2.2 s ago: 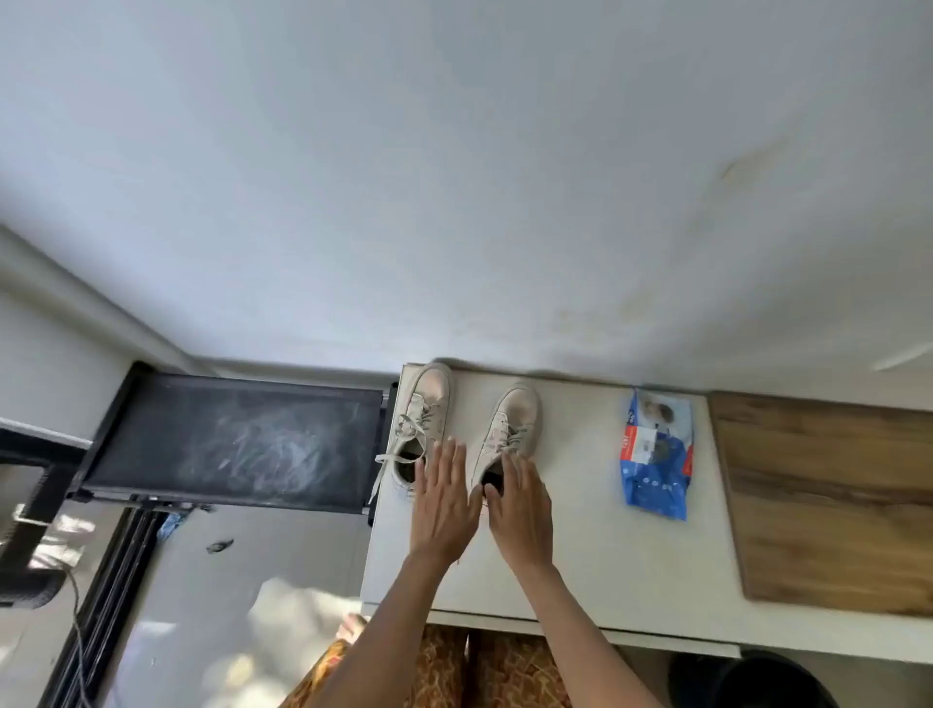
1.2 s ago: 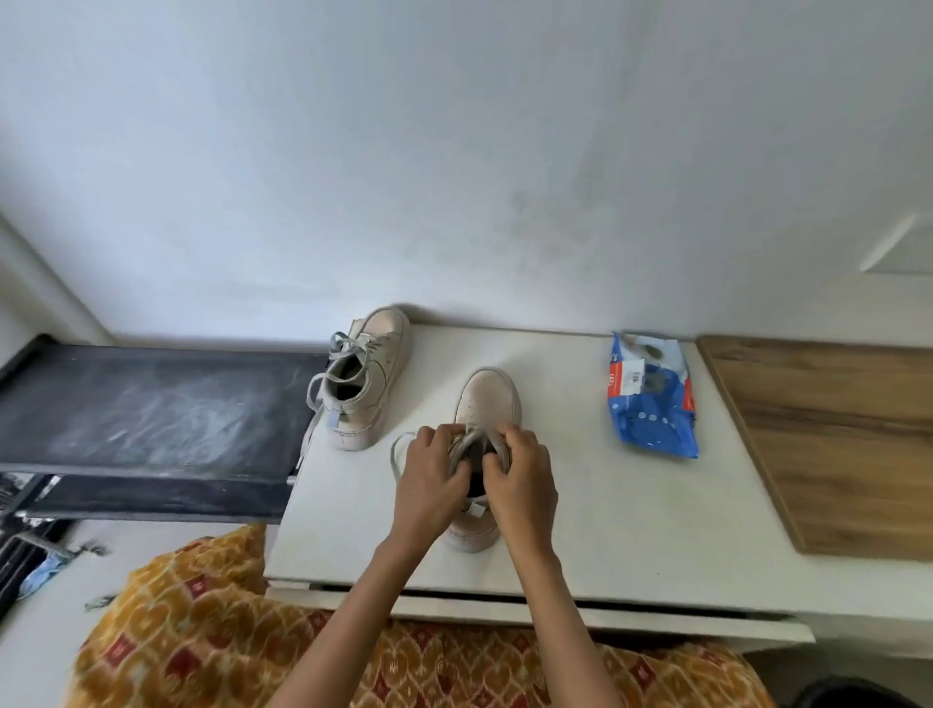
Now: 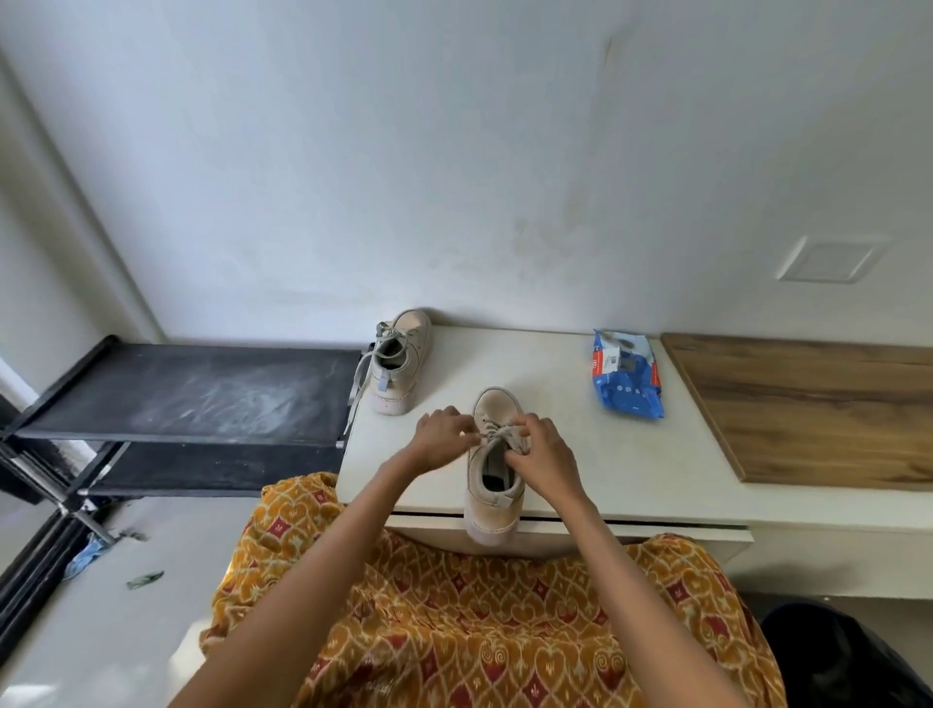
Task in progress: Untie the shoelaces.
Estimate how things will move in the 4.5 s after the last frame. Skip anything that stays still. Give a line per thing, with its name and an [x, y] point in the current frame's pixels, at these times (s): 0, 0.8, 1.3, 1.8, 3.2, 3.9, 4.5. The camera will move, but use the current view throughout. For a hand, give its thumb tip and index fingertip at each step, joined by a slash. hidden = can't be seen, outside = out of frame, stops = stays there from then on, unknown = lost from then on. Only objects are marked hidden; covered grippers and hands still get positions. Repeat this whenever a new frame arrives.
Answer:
beige lace-up sneaker: [496, 460] [495, 453] [493, 444] [494, 441] [501, 448] [497, 443] [498, 441]
left hand: [474, 433]/[473, 446] [494, 443]/[483, 429] [491, 433]/[481, 432] [440, 376]/[460, 380] [475, 401]/[485, 387] [490, 431]/[499, 429] [500, 441]/[494, 414]
right hand: [506, 451]/[512, 421] [513, 450]/[523, 435] [508, 434]/[516, 431] [545, 372]/[534, 393] [525, 422]/[522, 432] [494, 452]/[490, 446] [507, 445]/[513, 452]

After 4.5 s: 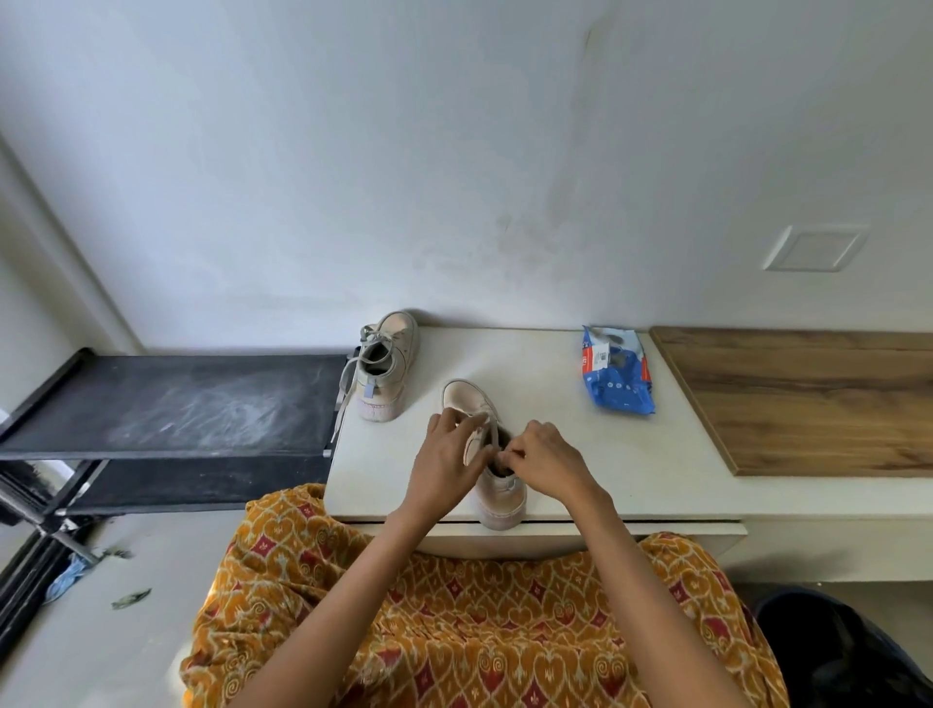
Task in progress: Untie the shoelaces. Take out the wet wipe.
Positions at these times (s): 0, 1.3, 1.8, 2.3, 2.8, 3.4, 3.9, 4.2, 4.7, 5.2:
beige lace-up sneaker: [488, 445] [472, 443] [477, 433] [468, 430] stops
blue wet wipes pack: [617, 369] [617, 369] [617, 369] [617, 369] [609, 374] [587, 403] [598, 404] [606, 393] [613, 407] [613, 407]
white wet wipe: hidden hidden hidden hidden hidden hidden [596, 392] [606, 375] [604, 384] [594, 393]
left hand: [491, 446]/[484, 418] [459, 432]/[464, 431] [493, 445]/[478, 454] [568, 393]/[563, 377] [603, 383]/[575, 367] [568, 403]/[569, 415] [570, 397]/[568, 406] [578, 365]/[592, 373] [599, 362]/[603, 377] [562, 354]/[576, 365]
right hand: [498, 450]/[505, 456] [491, 438]/[497, 429] [499, 428]/[496, 429] [583, 399]/[595, 379] [592, 422]/[591, 414] [587, 399]/[584, 396] [616, 381]/[612, 385] [609, 375]/[599, 376] [609, 369]/[599, 375] [633, 381]/[621, 379]

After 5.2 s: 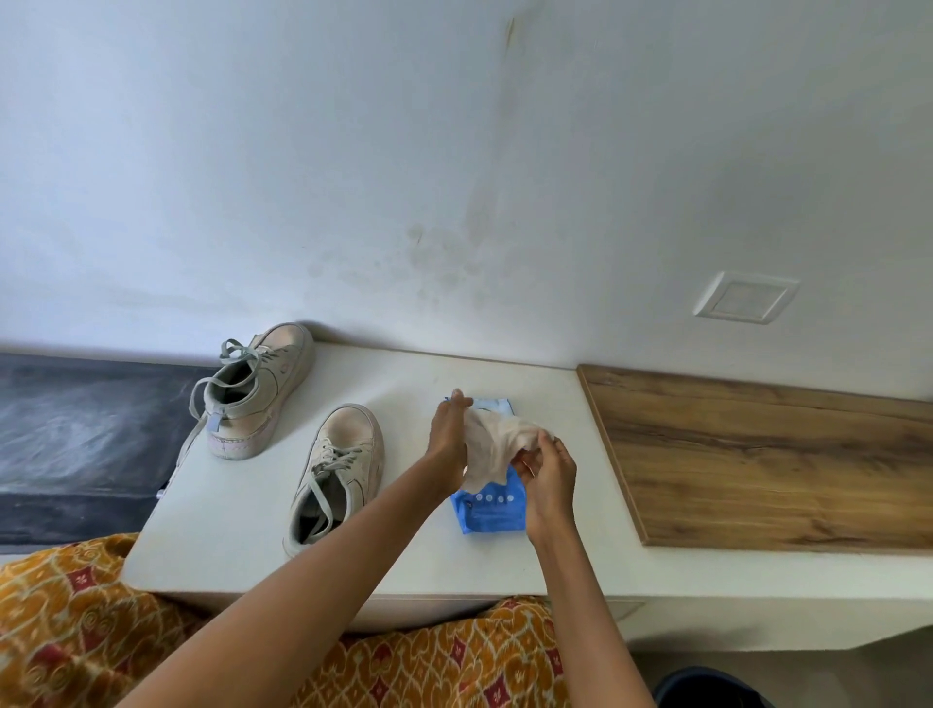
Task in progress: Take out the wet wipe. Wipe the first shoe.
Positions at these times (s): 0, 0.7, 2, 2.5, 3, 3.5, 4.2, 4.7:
blue wet wipes pack: [488, 493] [488, 493] [539, 405] [568, 402] [545, 418] stops
white wet wipe: [493, 444] [491, 458] [484, 386] [485, 394] [395, 432] [340, 430] [322, 423] [327, 425]
left hand: [461, 394]/[478, 408] [459, 389]/[455, 401] [485, 353]/[478, 378] [485, 377]/[486, 382] [351, 394]/[346, 367] [319, 395]/[326, 402] [291, 393]/[293, 407] [285, 384]/[277, 404]
right hand: [537, 433]/[523, 430] [513, 420]/[505, 425] [523, 424]/[519, 414] [517, 384]/[509, 389] [410, 421]/[411, 399] [362, 426]/[370, 436] [388, 425]/[367, 441] [370, 424]/[363, 433]

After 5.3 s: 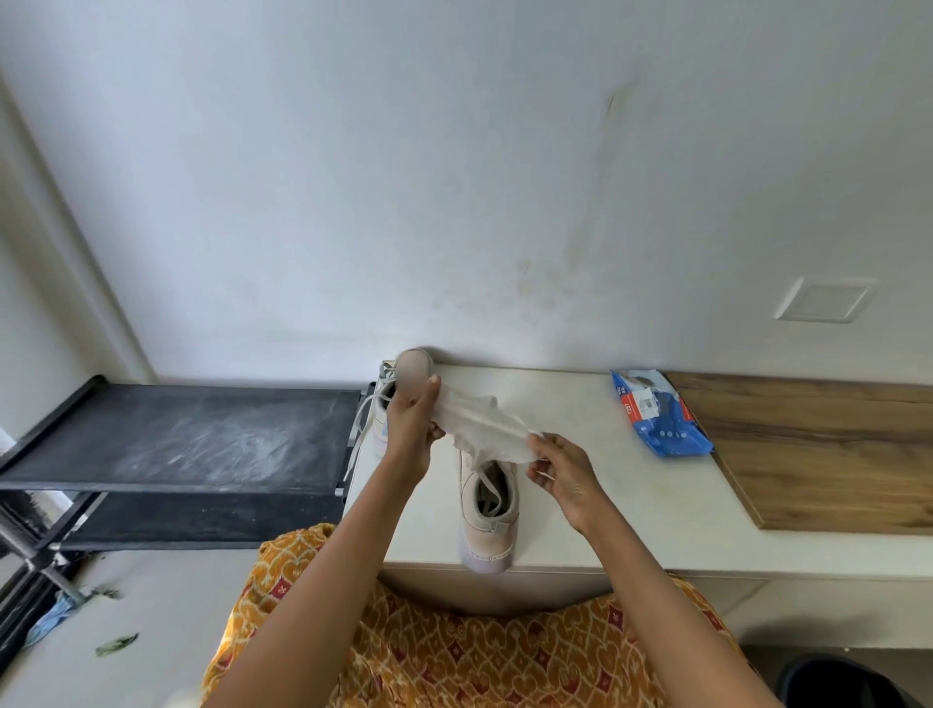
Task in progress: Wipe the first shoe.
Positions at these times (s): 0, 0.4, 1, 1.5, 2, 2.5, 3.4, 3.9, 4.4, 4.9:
beige lace-up sneaker: [488, 496] [488, 496] [488, 496] [488, 496] [488, 496] [488, 496] [488, 496] [488, 496] [490, 487] [481, 475]
white wet wipe: [481, 426] [480, 425] [472, 429] [503, 429] [481, 425] [491, 419] [492, 425] [497, 429] [516, 419] [522, 422]
left hand: [439, 378]/[432, 393] [478, 369]/[483, 381] [462, 385]/[443, 370] [517, 441]/[504, 422] [467, 416]/[479, 420] [491, 398]/[500, 410] [482, 403]/[468, 395] [494, 410]/[491, 413] [498, 474]/[483, 443] [463, 452]/[491, 447]
right hand: [527, 437]/[528, 441] [498, 408]/[479, 420] [496, 422]/[501, 404] [514, 407]/[504, 395] [511, 417]/[494, 408] [501, 418]/[493, 396] [505, 417]/[506, 405] [507, 413]/[518, 398] [521, 420]/[514, 418] [529, 423]/[523, 416]

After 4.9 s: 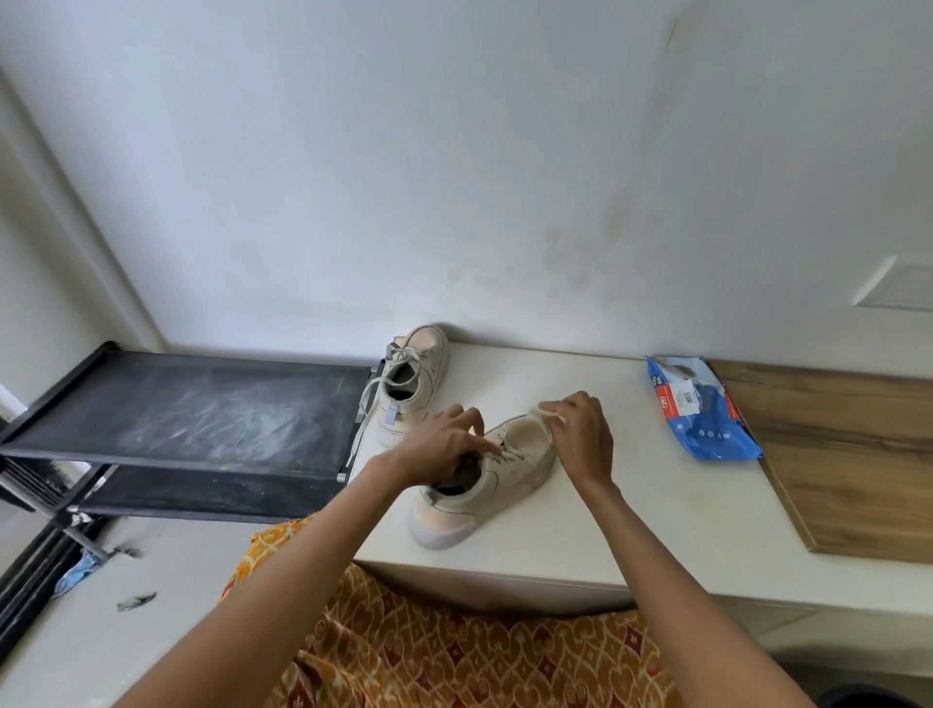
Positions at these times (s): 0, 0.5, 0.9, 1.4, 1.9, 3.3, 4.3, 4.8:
white wet wipe: [541, 415] [551, 429] [550, 441] [541, 448] [553, 442] [535, 437] [551, 437] [551, 459]
left hand: [471, 448]/[504, 444] [474, 438]/[500, 432] [476, 435]/[503, 425] [475, 475]/[479, 439] [476, 469]/[481, 434] [440, 455]/[475, 417] [481, 487]/[464, 442] [476, 490]/[464, 443]
right hand: [549, 417]/[542, 409] [563, 441]/[550, 427] [574, 462]/[552, 447] [561, 477]/[541, 458] [577, 454]/[557, 442] [556, 453]/[538, 435] [569, 444]/[545, 424] [574, 480]/[555, 462]

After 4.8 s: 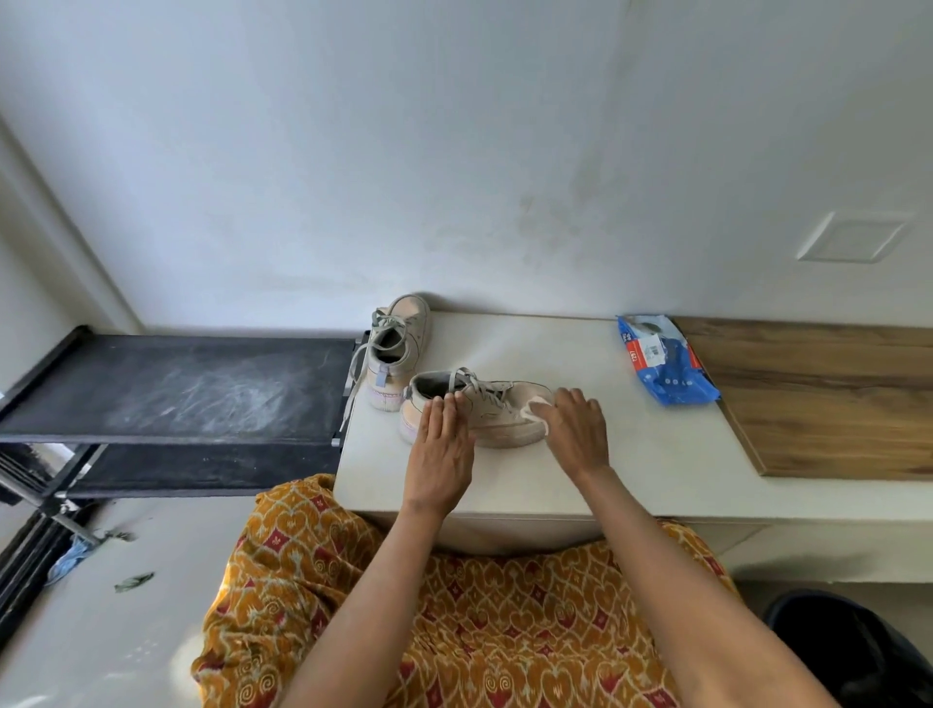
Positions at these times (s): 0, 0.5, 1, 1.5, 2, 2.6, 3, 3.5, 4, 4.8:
white wet wipe: [534, 410] [552, 392] [535, 392] [526, 387] [523, 397] [502, 371] [501, 394] [523, 397] [507, 402] [519, 409]
right hand: [555, 427]/[537, 413] [559, 421]/[549, 408] [542, 385]/[537, 391] [538, 383]/[531, 386] [534, 400]/[528, 403] [513, 371]/[511, 373] [505, 391]/[505, 392] [522, 401]/[528, 389] [517, 409]/[516, 413] [531, 422]/[529, 423]

